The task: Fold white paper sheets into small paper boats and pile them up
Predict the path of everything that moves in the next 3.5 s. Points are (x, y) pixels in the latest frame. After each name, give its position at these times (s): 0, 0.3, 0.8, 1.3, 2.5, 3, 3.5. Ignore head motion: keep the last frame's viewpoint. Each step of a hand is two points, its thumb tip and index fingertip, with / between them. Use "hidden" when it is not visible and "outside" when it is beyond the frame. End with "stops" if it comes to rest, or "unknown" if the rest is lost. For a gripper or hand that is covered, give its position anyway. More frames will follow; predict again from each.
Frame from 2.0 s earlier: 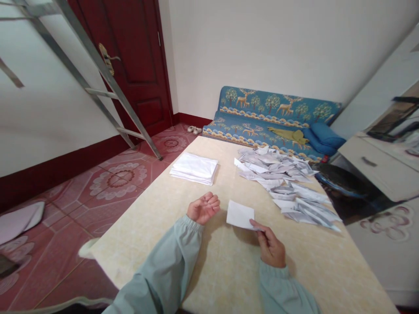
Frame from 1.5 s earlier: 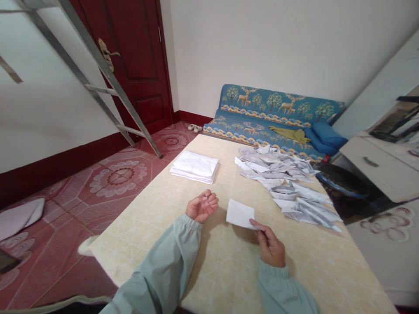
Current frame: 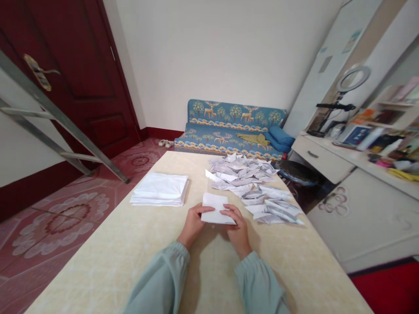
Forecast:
folded white paper sheet: (217, 208) (221, 207) (220, 209) hidden hidden hidden (225, 211)
left hand: (216, 218)/(216, 211) (217, 211)/(218, 211) (217, 213)/(217, 215) (265, 279)/(270, 261) outside/(263, 313) outside outside/(240, 298)
right hand: (225, 220)/(221, 214) (227, 211)/(224, 213) (230, 210)/(227, 216) unknown

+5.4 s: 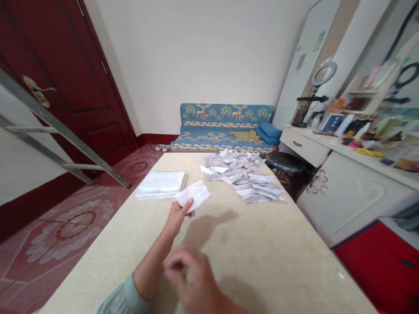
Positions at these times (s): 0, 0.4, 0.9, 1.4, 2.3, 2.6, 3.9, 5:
folded white paper sheet: (194, 196) (208, 208) (213, 206) (209, 210) (210, 211) (211, 214) (215, 214) (215, 217)
left hand: (193, 199)/(193, 208) (207, 211)/(207, 220) (208, 219)/(205, 206) (210, 218)/(211, 223) (210, 216)/(210, 221) (205, 213)/(209, 217) (208, 216)/(212, 215) (208, 216)/(208, 221)
right hand: (184, 250)/(180, 246) (219, 212)/(224, 202) (220, 214)/(219, 211) (215, 218)/(214, 219) (218, 215)/(216, 216) (219, 215)/(218, 213) (226, 212)/(226, 216) (227, 211)/(235, 217)

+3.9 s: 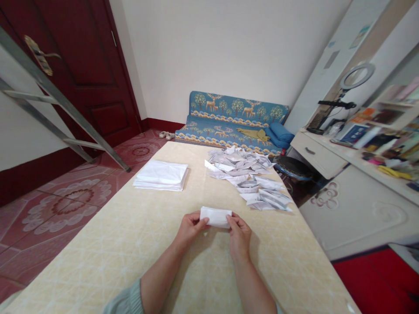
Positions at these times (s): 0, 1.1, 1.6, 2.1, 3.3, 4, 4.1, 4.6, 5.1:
folded white paper sheet: (216, 217) (216, 221) (214, 223) (209, 241) (200, 239) (206, 238) (209, 239) (213, 240) (213, 237)
left hand: (210, 219)/(213, 218) (209, 219)/(208, 223) (208, 219)/(202, 208) (212, 225)/(211, 230) (200, 222)/(200, 225) (207, 220)/(206, 227) (208, 221)/(208, 227) (212, 219)/(210, 230) (211, 216)/(209, 223)
right hand: (229, 217)/(228, 221) (230, 217)/(238, 224) (228, 218)/(237, 220) (217, 223)/(225, 224) (210, 227)/(215, 229) (217, 224)/(217, 231) (219, 222)/(219, 231) (216, 221)/(217, 221) (219, 222)/(219, 230)

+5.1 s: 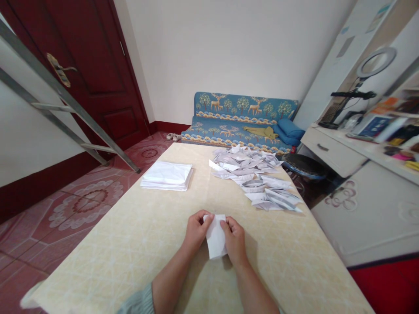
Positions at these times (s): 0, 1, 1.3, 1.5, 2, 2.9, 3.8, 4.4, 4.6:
folded white paper sheet: (216, 236) (198, 226) (208, 238) (214, 236) (215, 222) (216, 222) (217, 236) (218, 242) (217, 244)
left hand: (213, 216)/(212, 223) (190, 205)/(186, 217) (203, 211)/(199, 223) (182, 200)/(181, 214) (207, 211)/(206, 224) (207, 214)/(204, 216) (215, 219)/(215, 222) (222, 224)/(222, 227) (222, 223)/(222, 226)
right hand: (222, 222)/(223, 230) (222, 223)/(221, 226) (214, 228)/(212, 234) (222, 225)/(222, 235) (225, 221)/(222, 227) (238, 217)/(224, 215) (224, 222)/(225, 219) (225, 224)/(224, 225) (226, 225)/(224, 226)

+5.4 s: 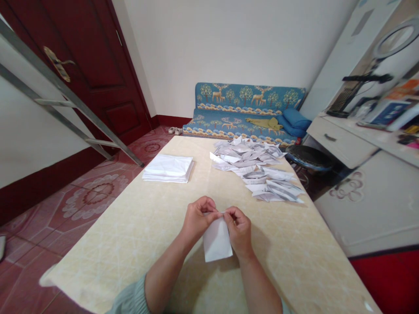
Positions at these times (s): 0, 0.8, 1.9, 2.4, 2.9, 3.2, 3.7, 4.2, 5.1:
folded white paper sheet: (217, 239) (214, 237) (208, 230) (217, 223) (221, 198) (210, 210) (213, 225) (212, 225) (210, 233)
left hand: (223, 214)/(217, 209) (217, 211)/(210, 224) (198, 196)/(189, 211) (214, 214)/(212, 222) (191, 205)/(193, 207) (196, 205)/(199, 201) (211, 226)/(220, 210) (210, 222)/(214, 212) (205, 225)/(210, 222)
right hand: (226, 213)/(226, 217) (225, 213)/(226, 220) (224, 214)/(227, 225) (232, 210)/(231, 220) (230, 211)/(227, 210) (220, 219)/(219, 223) (221, 219)/(219, 223) (224, 215)/(222, 209) (217, 220)/(215, 219)

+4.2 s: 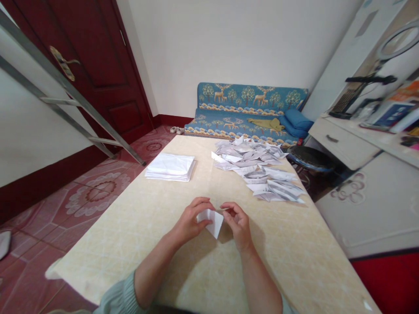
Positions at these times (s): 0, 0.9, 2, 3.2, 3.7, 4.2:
left hand: (211, 219)/(215, 210) (206, 222)/(211, 219) (198, 236)/(213, 236) (206, 231)/(205, 233) (206, 230)/(202, 237) (205, 229)/(207, 224)
right hand: (225, 212)/(223, 207) (219, 218)/(216, 216) (228, 229)/(228, 228) (226, 234)/(225, 234) stops

